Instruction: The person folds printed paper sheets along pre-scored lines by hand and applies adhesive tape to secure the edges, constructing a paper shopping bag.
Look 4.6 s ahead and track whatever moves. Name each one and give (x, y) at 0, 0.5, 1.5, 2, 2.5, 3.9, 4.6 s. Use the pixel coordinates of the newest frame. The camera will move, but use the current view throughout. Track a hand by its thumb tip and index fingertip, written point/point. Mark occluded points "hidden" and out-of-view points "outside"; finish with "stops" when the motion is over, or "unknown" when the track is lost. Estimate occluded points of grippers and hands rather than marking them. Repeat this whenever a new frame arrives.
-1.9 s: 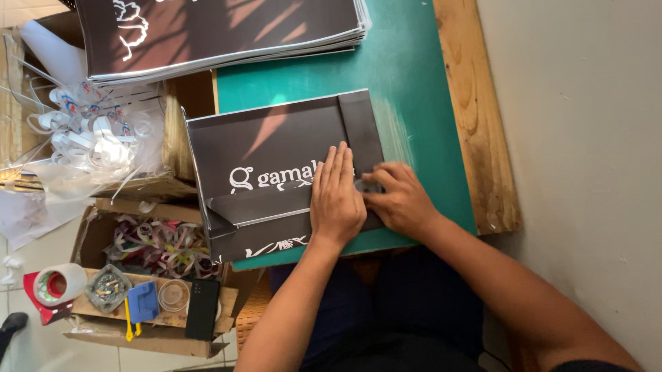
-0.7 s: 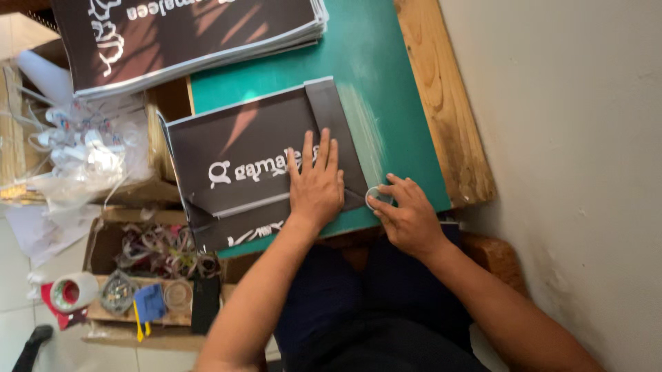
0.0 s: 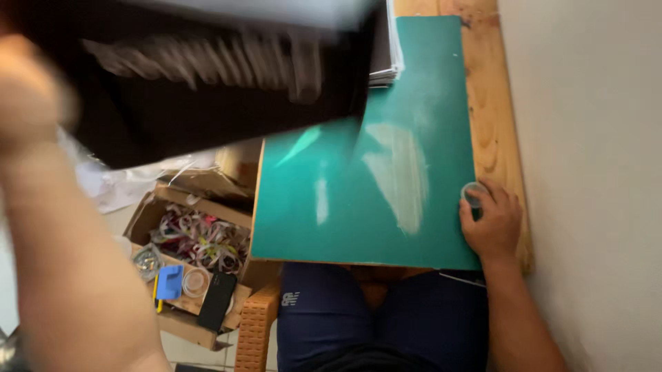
folded brown gamaleea paper bag: (207, 72) (120, 118) (133, 128) stops
small round clear plastic cap: (474, 194) (465, 189) (475, 195) (477, 190) (439, 178) (397, 168) (405, 170)
left hand: (106, 56)/(100, 49) (140, 166)/(156, 172) (327, 195)/(328, 189) (333, 190)/(332, 188) (347, 174)/(337, 177) (364, 194)/(372, 168) (413, 212)/(416, 191)
right hand: (464, 203)/(471, 192) (461, 194)/(467, 188) (469, 194)/(473, 180) (470, 191)/(475, 173) (441, 186)/(437, 169) (395, 185)/(390, 170) (399, 185)/(396, 171)

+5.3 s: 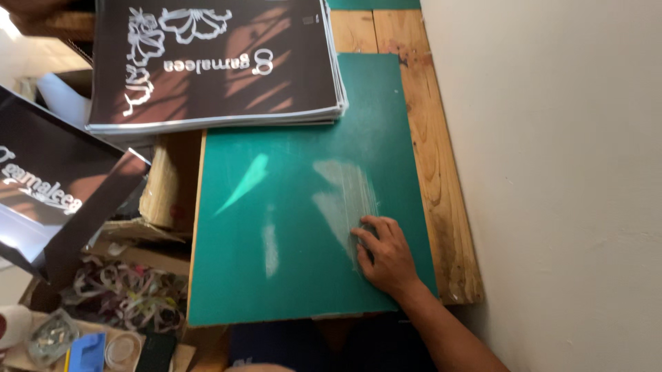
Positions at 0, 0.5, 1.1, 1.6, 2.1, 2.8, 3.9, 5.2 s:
folded brown gamaleea paper bag: hidden hidden hidden (230, 83) (253, 165) (275, 348) (319, 330) (330, 290)
small round clear plastic cap: (366, 234) (419, 218) (425, 214) (426, 217) (430, 227) stops
left hand: (372, 311)/(370, 298) (363, 284)/(360, 281) (310, 175)/(313, 168) (284, 162)/(281, 129) (268, 220)/(268, 216) (333, 308)/(313, 268) (321, 245)/(310, 208) (336, 236)/(337, 199)
right hand: (361, 245)/(356, 230) (408, 224)/(408, 208) (415, 221)/(416, 201) (419, 223)/(419, 204) (438, 228)/(441, 213) (351, 340)/(351, 244) (346, 318)/(345, 306) (362, 244)/(342, 221)

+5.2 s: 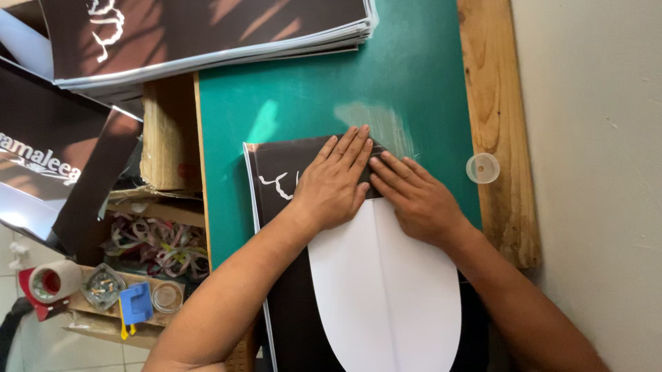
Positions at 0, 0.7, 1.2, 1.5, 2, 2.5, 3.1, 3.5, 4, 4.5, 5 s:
folded brown gamaleea paper bag: (362, 258) (361, 255) (360, 260) (364, 268) (366, 266) (364, 284) (382, 369) (366, 281) (380, 287) (375, 276) (372, 260)
left hand: (367, 184)/(368, 138) (369, 187)/(367, 143) (366, 178)/(366, 141) (375, 183)/(379, 137) (341, 229)/(328, 191) (325, 255)/(308, 219) (227, 368)/(183, 275) (378, 354)/(378, 327) outside/(374, 346) (319, 204)/(338, 148) (340, 211)/(337, 159)
right hand: (398, 194)/(375, 168) (405, 195)/(381, 164) (414, 212)/(403, 172) (416, 214)/(400, 173) (388, 188)/(373, 152) (440, 247)/(449, 207) (440, 240)/(443, 214) (270, 268)/(256, 255) (324, 203)/(334, 188) (327, 219)/(333, 198) (380, 193)/(351, 179)

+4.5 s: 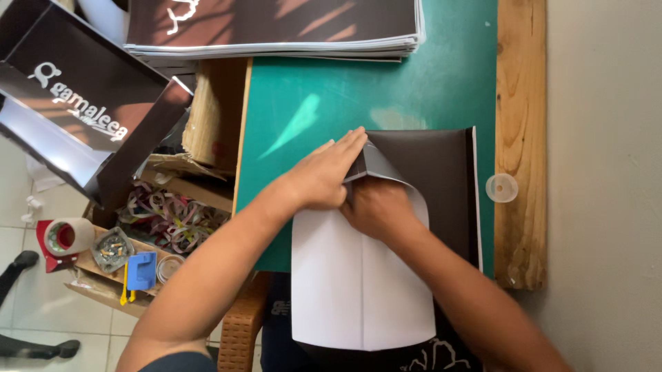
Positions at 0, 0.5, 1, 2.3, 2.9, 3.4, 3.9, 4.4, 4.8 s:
folded brown gamaleea paper bag: (385, 253) (387, 240) (385, 242) (383, 243) (380, 269) (363, 207) (361, 200) (362, 204) (357, 202)
small round clear plastic cap: (502, 187) (502, 187) (502, 187) (502, 187) (498, 182) (466, 254) (308, 84) (328, 98) (513, 182)
left hand: (337, 180)/(363, 129) (356, 190)/(361, 139) (354, 185)/(357, 138) (297, 225)/(291, 182) (326, 218)/(306, 175) (340, 219)/(281, 179) (341, 210)/(282, 175) (344, 214)/(284, 177) (340, 212)/(278, 174)
right hand: (341, 197)/(350, 178) (398, 179)/(371, 160) (392, 178)/(370, 162) (398, 196)/(392, 154) (480, 222)/(478, 191) (468, 273)/(459, 257) (301, 118)/(298, 84) (323, 128)/(321, 100) (503, 197)/(504, 185)

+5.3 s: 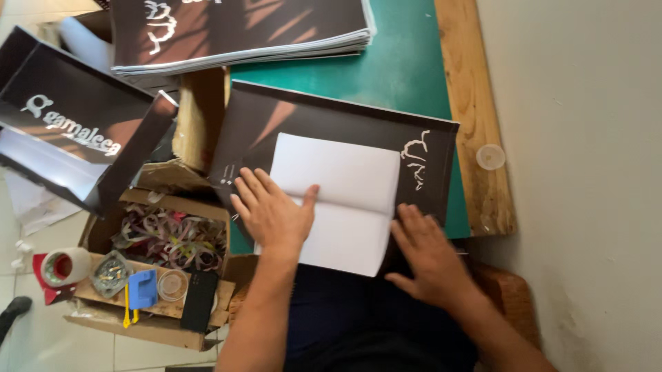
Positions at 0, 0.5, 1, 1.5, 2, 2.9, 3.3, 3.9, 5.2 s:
folded brown gamaleea paper bag: (336, 176) (346, 154) (343, 134) (337, 133) (335, 131) (338, 133) (340, 132) (341, 134) (338, 201)
left hand: (318, 186)/(254, 169) (294, 241)/(288, 202) (293, 195)/(293, 178) (347, 218)/(323, 177) (348, 217)/(320, 172) (339, 207)/(290, 173) (354, 189)/(280, 169) (279, 205)/(204, 187) (398, 311)/(379, 274)
right hand: (400, 267)/(401, 218) (438, 206)/(415, 188) (406, 174)/(412, 165) (356, 209)/(364, 179) (352, 216)/(367, 176) (364, 213)/(385, 173) (360, 192)/(404, 160) (409, 185)/(454, 156) (373, 288)/(380, 259)

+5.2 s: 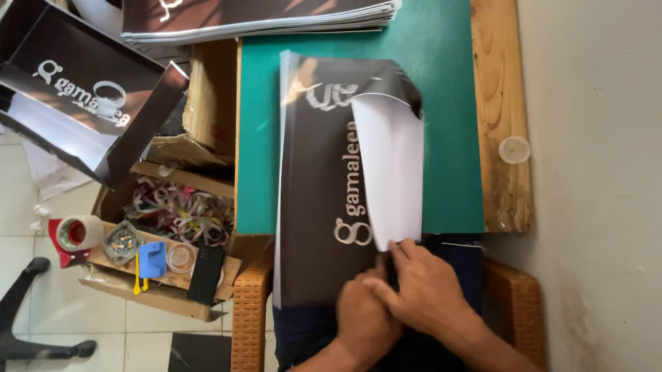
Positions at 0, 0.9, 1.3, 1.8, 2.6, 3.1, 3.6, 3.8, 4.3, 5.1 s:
folded brown gamaleea paper bag: (352, 181) (377, 200) (369, 190) (368, 187) (365, 184) (380, 192) (379, 201) (382, 199) (377, 200) (398, 158)
small round clear plastic cap: (514, 150) (514, 150) (514, 150) (514, 150) (514, 150) (514, 150) (514, 150) (514, 150) (522, 144) (397, 211)
left hand: (402, 295)/(386, 257) (307, 204)/(303, 192) (321, 181)/(320, 158) (367, 205)/(346, 161) (364, 199)/(343, 154) (371, 175)/(311, 138) (292, 197)/(243, 158) (294, 196)/(247, 159) (367, 178)/(370, 112) (376, 167)/(342, 166)
right hand: (379, 270)/(389, 242) (452, 193)/(450, 183) (433, 160)/(443, 152) (377, 193)/(388, 161) (376, 190)/(390, 155) (410, 168)/(466, 139) (455, 169)/(483, 140) (459, 168)/(479, 140) (496, 166)/(504, 143) (392, 217)/(401, 214)

